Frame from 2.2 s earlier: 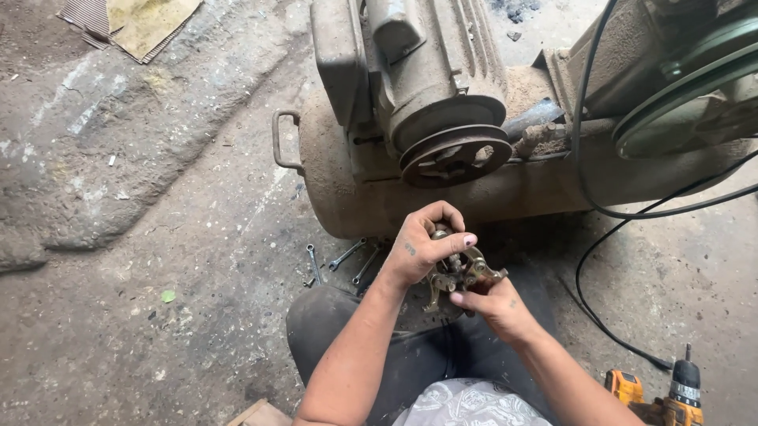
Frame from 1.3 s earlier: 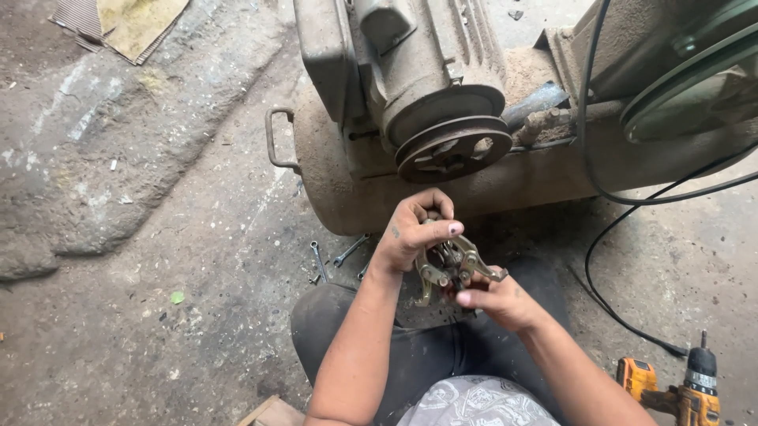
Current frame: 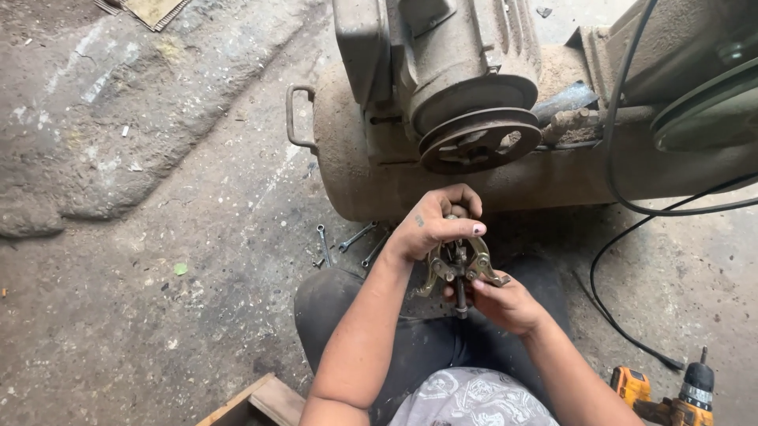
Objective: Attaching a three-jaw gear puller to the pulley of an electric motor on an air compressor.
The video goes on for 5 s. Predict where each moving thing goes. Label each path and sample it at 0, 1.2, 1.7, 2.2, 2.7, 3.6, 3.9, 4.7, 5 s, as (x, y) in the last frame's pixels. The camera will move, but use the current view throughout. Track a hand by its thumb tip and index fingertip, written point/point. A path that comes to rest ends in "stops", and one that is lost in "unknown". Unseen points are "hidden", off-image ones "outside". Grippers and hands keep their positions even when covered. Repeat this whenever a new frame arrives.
three-jaw gear puller: (459, 265) (470, 265) (468, 267) (468, 268) (467, 270) (479, 234) (485, 218) (496, 210) (489, 215)
left hand: (484, 231)/(483, 215) (503, 236)/(500, 223) (501, 239)/(497, 226) (499, 241)/(493, 228) (496, 240)/(492, 227) (444, 180)/(465, 200) (459, 188)/(463, 198) (470, 183)/(468, 190) (496, 188)/(493, 189)
right hand: (467, 282)/(459, 283) (454, 297)/(452, 274) (450, 290)/(450, 257) (457, 294)/(453, 260) (459, 297)/(452, 269) (504, 219)/(500, 225) (509, 199)/(502, 206) (535, 195)/(517, 200) (530, 193)/(511, 199)

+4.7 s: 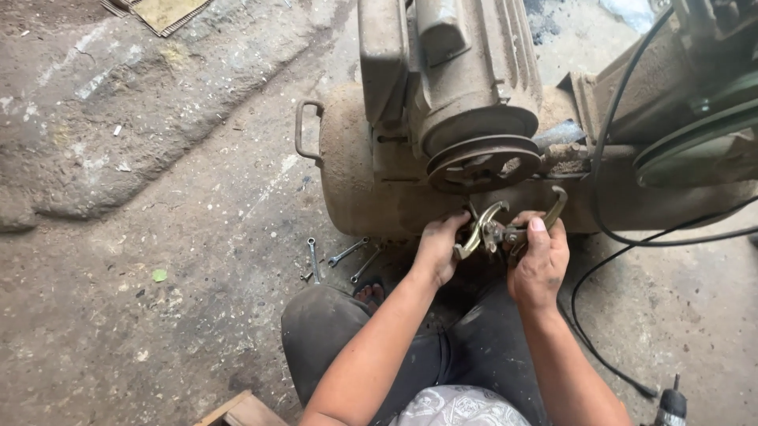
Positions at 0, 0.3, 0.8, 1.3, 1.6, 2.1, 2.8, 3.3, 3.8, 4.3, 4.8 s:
three-jaw gear puller: (497, 232) (495, 235) (479, 214) (488, 208) (492, 208) (496, 205) (491, 210) (493, 207) stops
left hand: (473, 205)/(469, 212) (505, 209)/(498, 211) (432, 182)/(435, 197) (444, 174)/(440, 196) (437, 174)/(435, 190) (426, 172)/(436, 179) (485, 210)/(497, 211) (480, 197)/(491, 198) (479, 198)/(491, 188) (469, 169)/(495, 180) (444, 171)/(464, 172)
right hand: (539, 219)/(521, 222) (535, 216)/(516, 220) (535, 191)/(514, 200) (535, 180)/(523, 194) (533, 182)/(526, 196) (540, 173)/(531, 186) (537, 180)/(528, 193) (535, 177)/(528, 192) (535, 171)/(525, 181) (509, 189)/(527, 176) (508, 191)/(529, 172)

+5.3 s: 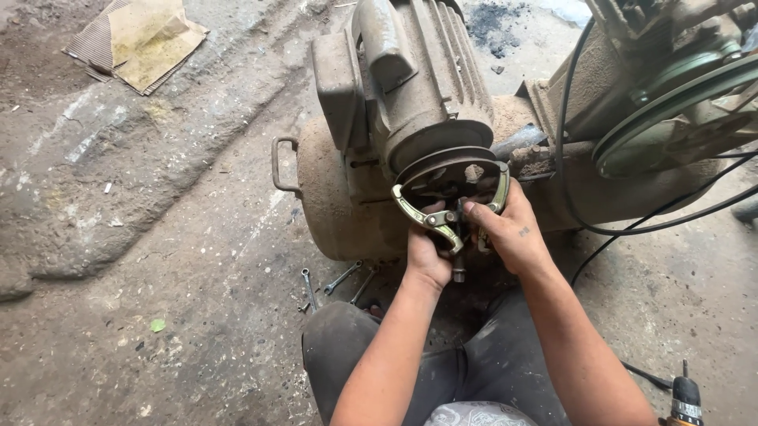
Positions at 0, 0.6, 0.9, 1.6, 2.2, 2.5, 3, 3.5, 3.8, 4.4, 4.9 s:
left hand: (445, 202)/(464, 198) (440, 217)/(446, 215) (438, 213)/(458, 212) (434, 211)/(446, 212) (436, 204)/(455, 201) (435, 210)/(454, 197) (441, 212)/(454, 199) (443, 213)/(454, 208) (441, 209)/(457, 213) (440, 208)/(454, 208) (436, 210)/(446, 213)
right hand: (464, 196)/(479, 181) (471, 264)/(464, 274) (473, 263)/(453, 280) (462, 272)/(469, 285) (476, 268)/(459, 289) (464, 272)/(468, 278) (465, 266)/(468, 271) (464, 271)/(472, 278) (474, 264)/(467, 283) (472, 266)/(472, 284) (485, 264)/(464, 292)

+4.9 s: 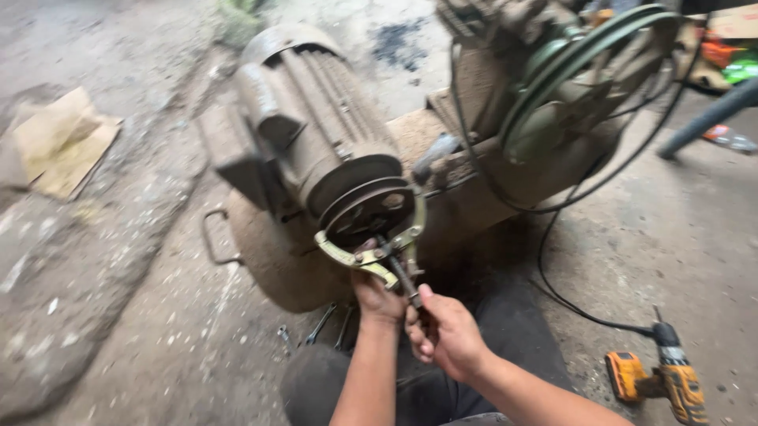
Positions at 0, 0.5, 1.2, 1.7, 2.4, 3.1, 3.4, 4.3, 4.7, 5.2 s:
right hand: (423, 286)/(410, 320) (408, 293)/(407, 303) (416, 286)/(404, 317) (407, 298)/(413, 309) (421, 286)/(405, 312) (415, 293)/(406, 304) (417, 285)/(402, 319) (409, 299)/(412, 309) (418, 289)/(409, 312) (416, 290)/(406, 314)

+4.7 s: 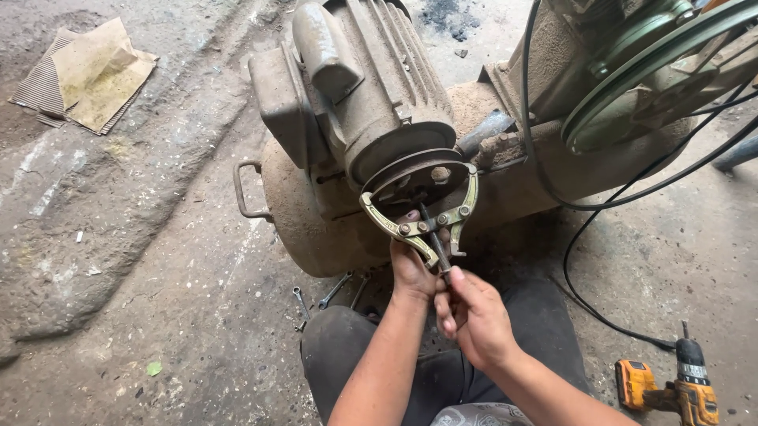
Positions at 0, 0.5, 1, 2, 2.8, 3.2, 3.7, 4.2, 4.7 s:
right hand: (454, 268)/(441, 289) (452, 268)/(437, 290) (447, 265)/(442, 281) (437, 267)/(442, 282) (459, 262)/(441, 288) (459, 264)/(439, 286) (447, 265)/(444, 282) (458, 260)/(437, 280) (455, 260)/(438, 281)

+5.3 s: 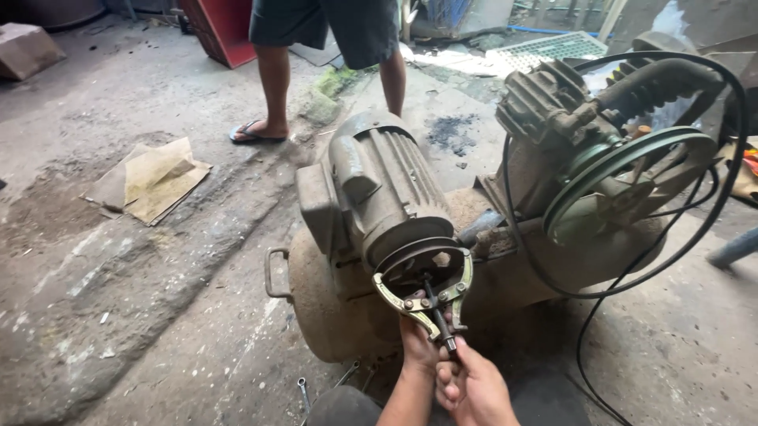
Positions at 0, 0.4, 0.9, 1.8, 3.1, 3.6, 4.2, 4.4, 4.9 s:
three-jaw gear puller: (431, 302) (430, 301) (431, 301) (432, 297) (426, 307) (427, 314) (386, 312) (365, 320) (419, 331)
left hand: (415, 293)/(437, 297) (416, 294)/(440, 299) (416, 294)/(437, 296) (414, 292)/(428, 301) (427, 280)/(448, 267) (398, 286)/(412, 272) (407, 273)/(405, 248) (374, 294)/(368, 280) (373, 409)/(362, 413)
right hand: (457, 335)/(442, 351) (457, 334)/(441, 352) (455, 335)/(440, 352) (451, 333)/(439, 361) (465, 362)/(450, 380) (529, 408)/(534, 390) outside outside outside

